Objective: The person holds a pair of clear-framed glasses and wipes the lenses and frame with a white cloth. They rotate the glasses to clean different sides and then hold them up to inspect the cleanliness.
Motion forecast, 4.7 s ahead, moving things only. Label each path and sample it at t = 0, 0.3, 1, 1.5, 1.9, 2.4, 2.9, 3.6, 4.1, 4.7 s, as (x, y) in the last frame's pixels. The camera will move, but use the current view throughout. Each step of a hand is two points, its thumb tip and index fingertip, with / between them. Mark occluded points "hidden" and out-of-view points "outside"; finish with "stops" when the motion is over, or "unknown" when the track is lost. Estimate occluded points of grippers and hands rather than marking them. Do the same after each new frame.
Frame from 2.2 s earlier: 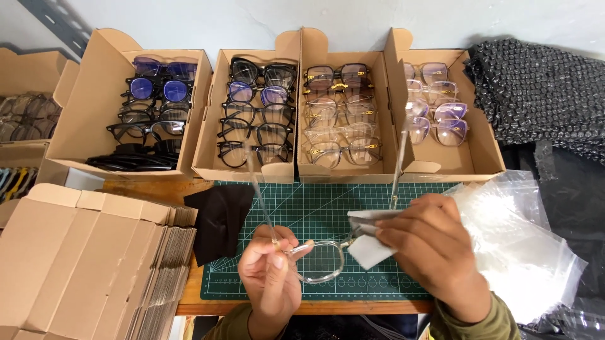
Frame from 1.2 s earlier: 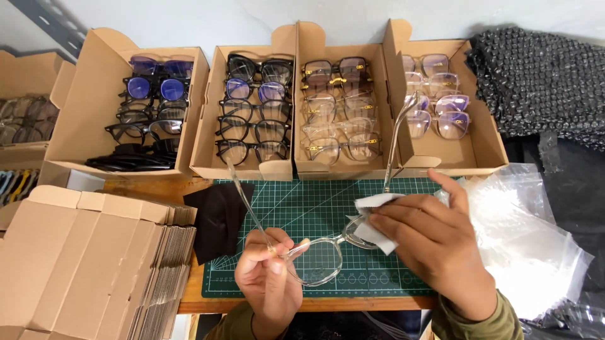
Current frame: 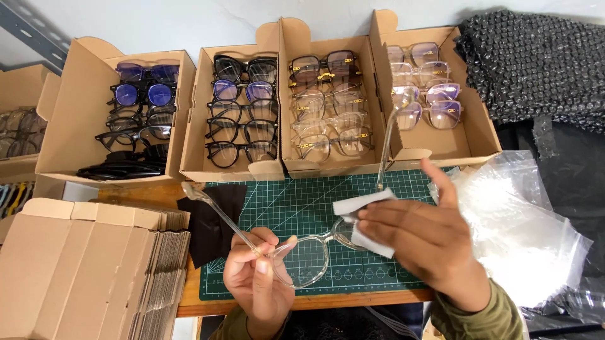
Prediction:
clear-framed glasses: (329, 235) (332, 241) (334, 240) (318, 239) (282, 218) (299, 207) (327, 188) (337, 211) (331, 215) (328, 200)
light grey-white cleaning cloth: (364, 223) (357, 235) (355, 230) (362, 235) (361, 218) (320, 220) stops
left hand: (264, 259)/(270, 252) (268, 258)/(270, 253) (273, 258)/(272, 251) (252, 253)/(251, 245) (225, 257)/(231, 249) (225, 231)/(240, 220) (270, 196)/(275, 193) (277, 218)/(252, 166) (259, 200)/(261, 165) (257, 190)/(259, 162)
right hand: (371, 230)/(362, 236) (356, 248)/(356, 250) (369, 254)/(346, 239) (368, 253)/(363, 250) (360, 219)/(360, 206) (384, 224)/(387, 165) (406, 215)/(395, 190) (418, 161)/(401, 184) (394, 165)/(388, 193) (385, 152)/(373, 177)

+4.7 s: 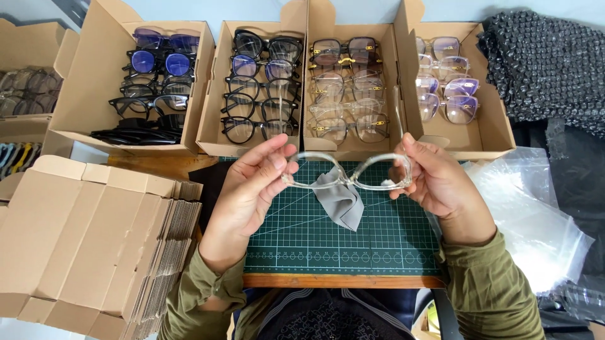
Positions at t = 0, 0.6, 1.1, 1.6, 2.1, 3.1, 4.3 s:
clear-framed glasses: (348, 180) (343, 166) (338, 155) (363, 149) (375, 144) (343, 166) (338, 181)
left hand: (280, 164)/(282, 137) (283, 173)/(289, 176) (281, 179)/(286, 205) (353, 233)/(348, 228) (314, 181)/(294, 148) (294, 180)/(297, 174) (263, 165)/(269, 138)
right hand: (408, 138)/(393, 163) (420, 144)/(406, 140) (444, 132)/(443, 138) (340, 245)/(349, 226) (411, 229)/(396, 220) (453, 181)/(428, 171) (402, 153)/(382, 135)

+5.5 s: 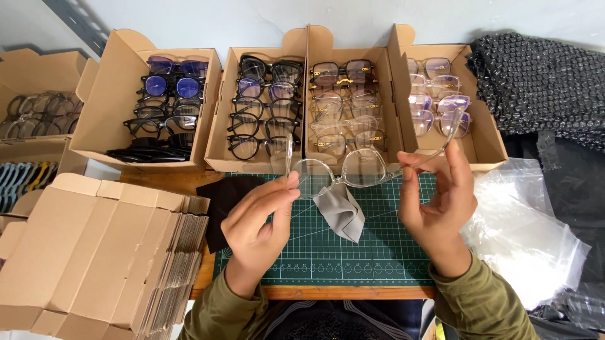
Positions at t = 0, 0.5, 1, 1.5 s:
clear-framed glasses: (337, 179) (334, 186) (341, 200) (347, 200)
left hand: (294, 192)/(301, 194) (292, 203)/(289, 201) (302, 206)/(295, 191) (309, 205)/(312, 188)
right hand: (408, 165)/(456, 137) (364, 199)/(424, 164) (337, 198)/(348, 178) (336, 207)/(332, 199)

